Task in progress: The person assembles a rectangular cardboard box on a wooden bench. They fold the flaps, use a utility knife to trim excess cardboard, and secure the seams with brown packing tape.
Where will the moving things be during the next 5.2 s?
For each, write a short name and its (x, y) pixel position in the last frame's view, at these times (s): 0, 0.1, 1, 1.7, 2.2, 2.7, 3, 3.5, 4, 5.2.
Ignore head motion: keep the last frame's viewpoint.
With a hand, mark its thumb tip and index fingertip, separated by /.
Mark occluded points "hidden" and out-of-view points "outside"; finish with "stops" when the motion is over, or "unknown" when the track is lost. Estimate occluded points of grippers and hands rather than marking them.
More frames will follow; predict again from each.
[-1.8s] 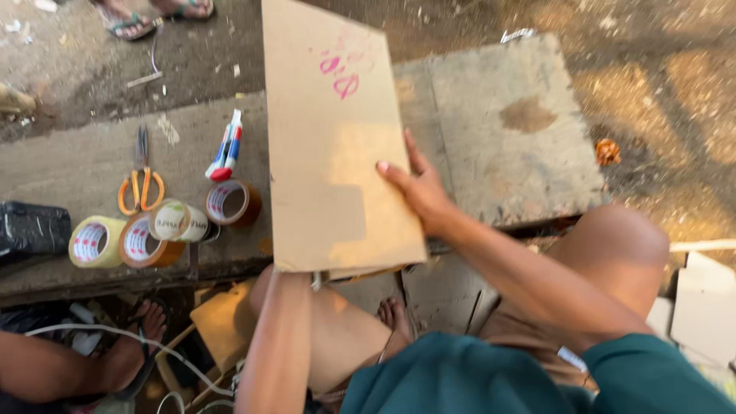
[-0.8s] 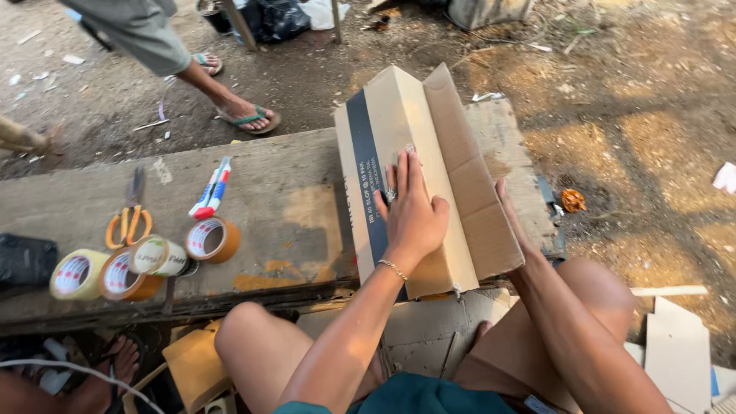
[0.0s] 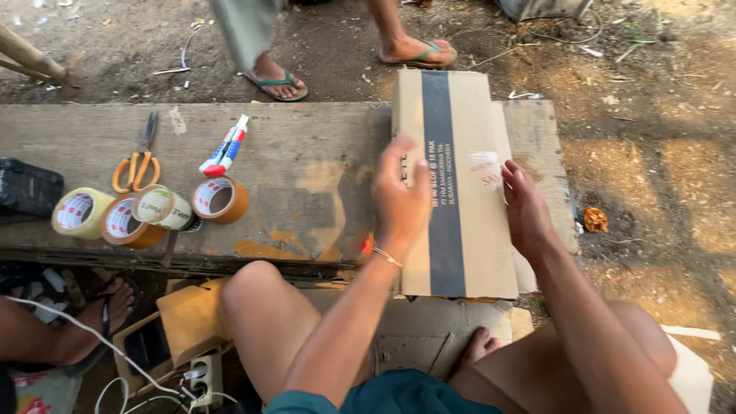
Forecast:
brown cardboard box with black stripe: (457, 184) (455, 183) (441, 190) (445, 169) (422, 138) (412, 150) (402, 154) (416, 141) (428, 181) (416, 196)
left hand: (430, 162)/(416, 141) (415, 155)/(386, 136) (421, 178)/(381, 151) (436, 245)/(389, 204) (407, 197)/(403, 150) (401, 198)/(355, 165) (380, 203)/(356, 181) (390, 186)/(367, 167) (401, 139)/(374, 128) (381, 100)/(361, 128)
right hand: (515, 171)/(505, 161) (501, 169)/(497, 153) (438, 191)/(481, 139) (449, 233)/(487, 185) (414, 192)/(437, 141) (409, 204)/(463, 155) (398, 210)/(457, 161) (428, 192)/(460, 155) (448, 163)/(466, 139) (396, 133)/(441, 77)

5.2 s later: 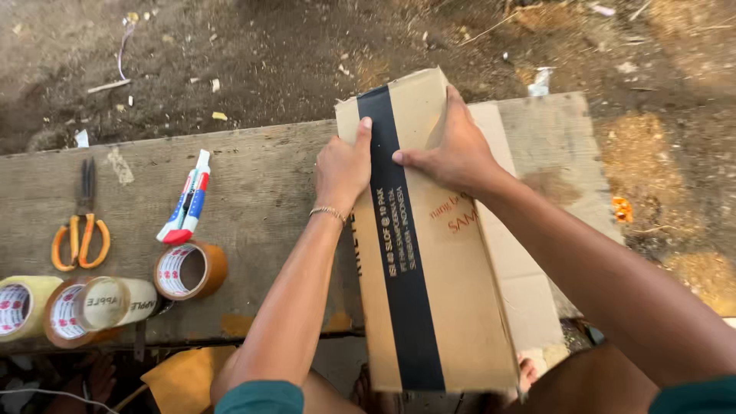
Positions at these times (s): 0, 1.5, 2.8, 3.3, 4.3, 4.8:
brown cardboard box with black stripe: (428, 230) (421, 174) (419, 174) (417, 182) (419, 191) (421, 196)
left hand: (371, 116)/(349, 147) (432, 270)/(415, 205) (399, 339)/(394, 249) (372, 337)/(368, 269) (363, 230)/(340, 145) (384, 53)/(355, 65)
right hand: (397, 159)/(446, 81) (352, 257)/(329, 201) (388, 225)/(344, 225) (379, 240)/(351, 228) (314, 196)/(295, 162) (391, 69)/(405, 42)

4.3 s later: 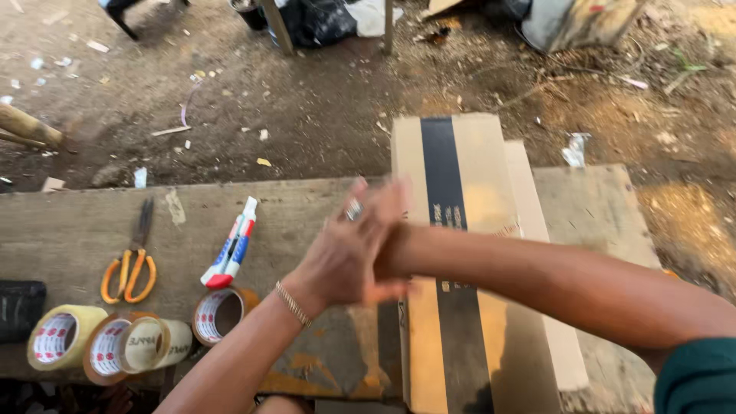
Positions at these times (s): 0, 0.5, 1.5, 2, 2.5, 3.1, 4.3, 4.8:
brown cardboard box with black stripe: (466, 255) (465, 256) (457, 263) (466, 246) (454, 262) (440, 263) (425, 261) (446, 269)
left hand: (410, 295)/(392, 208) (434, 120)/(404, 127) (420, 279)/(382, 237) (422, 233)/(409, 195) (436, 215)/(401, 173) (457, 261)/(428, 181) (391, 152)/(386, 161) (420, 142)/(415, 148)
right hand: (356, 249)/(340, 215) (440, 134)/(455, 110) (523, 299)/(521, 246) (522, 252)/(514, 217) (492, 214)/(492, 200) (494, 221)/(450, 225) (482, 187)/(469, 195) (447, 142)/(469, 119)

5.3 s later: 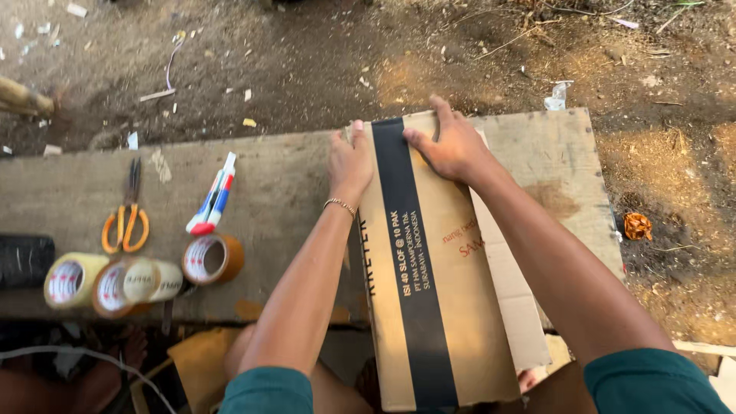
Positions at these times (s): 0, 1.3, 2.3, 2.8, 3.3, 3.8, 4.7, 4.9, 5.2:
brown cardboard box with black stripe: (435, 255) (440, 257) (441, 231) (417, 198) (417, 190) (421, 204) (419, 211) stops
left hand: (365, 122)/(343, 132) (431, 179)/(411, 131) (393, 175)/(370, 162) (386, 140)/(371, 113) (376, 217)/(361, 183) (386, 276)/(361, 229) (461, 347)/(462, 258) (462, 351)/(461, 263) (464, 353)/(463, 267)
right hand: (412, 134)/(439, 97) (348, 168)/(353, 154) (440, 167)/(457, 141) (435, 149)/(452, 104) (456, 193)/(464, 157) (473, 248)/(469, 209) (453, 335)/(476, 260) (458, 336)/(475, 261) (466, 332)/(476, 266)

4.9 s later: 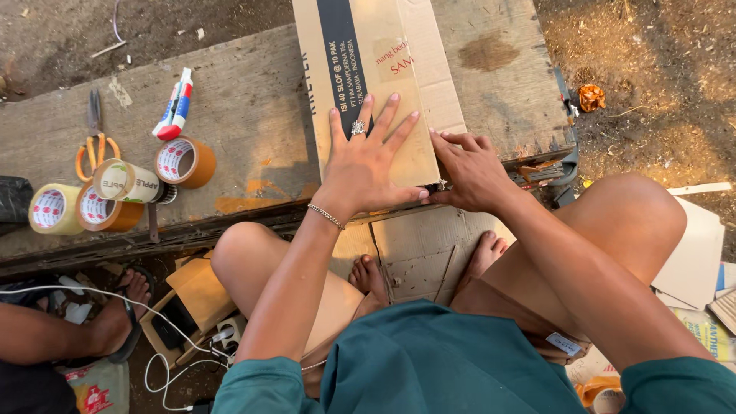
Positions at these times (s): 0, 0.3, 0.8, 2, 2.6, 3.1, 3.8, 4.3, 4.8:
brown cardboard box with black stripe: (366, 75) (366, 76) (367, 74) (358, 90) (377, 129) (384, 134) (363, 108) stops
left hand: (425, 199)/(414, 113) (427, 198)/(415, 115) (331, 126)/(323, 88) (333, 174)/(313, 136) (305, 18)/(295, 11) (319, 35)/(306, 13) (397, 130)/(372, 85) (395, 151)/(373, 100) (289, 173)/(305, 140)
right hand: (427, 204)/(433, 128) (435, 201)/(435, 132) (444, 182)/(438, 125) (421, 152)/(417, 104) (395, 1)/outside (384, 18)/outside (491, 137)/(511, 136) (449, 109)/(443, 103) (434, 109)/(423, 85)

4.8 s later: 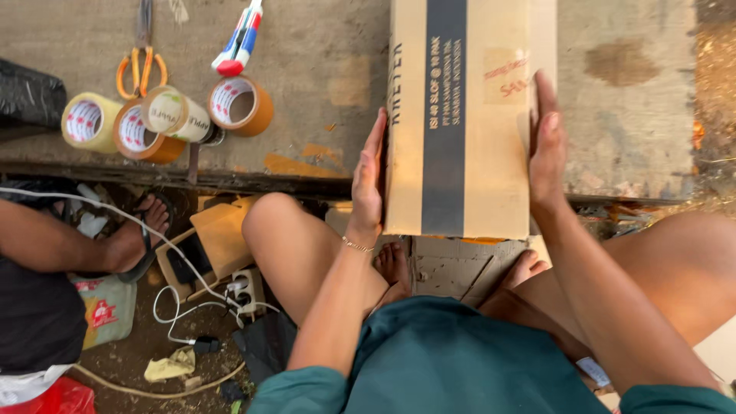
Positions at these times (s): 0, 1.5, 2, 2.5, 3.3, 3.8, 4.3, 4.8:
brown cardboard box with black stripe: (462, 86) (437, 83) (453, 50) (466, 55) (466, 48) (465, 46) (459, 72) (464, 80)
left hand: (364, 147)/(382, 110) (408, 149)/(372, 122) (394, 111)/(380, 90) (398, 112)/(384, 85) (401, 121)/(390, 86) (404, 94)/(389, 59) outside outside
right hand: (549, 113)/(537, 78) (486, 114)/(503, 78) (501, 85)/(493, 46) (520, 80)/(537, 66) (494, 207)/(526, 127) (515, 195)/(527, 108) outside outside

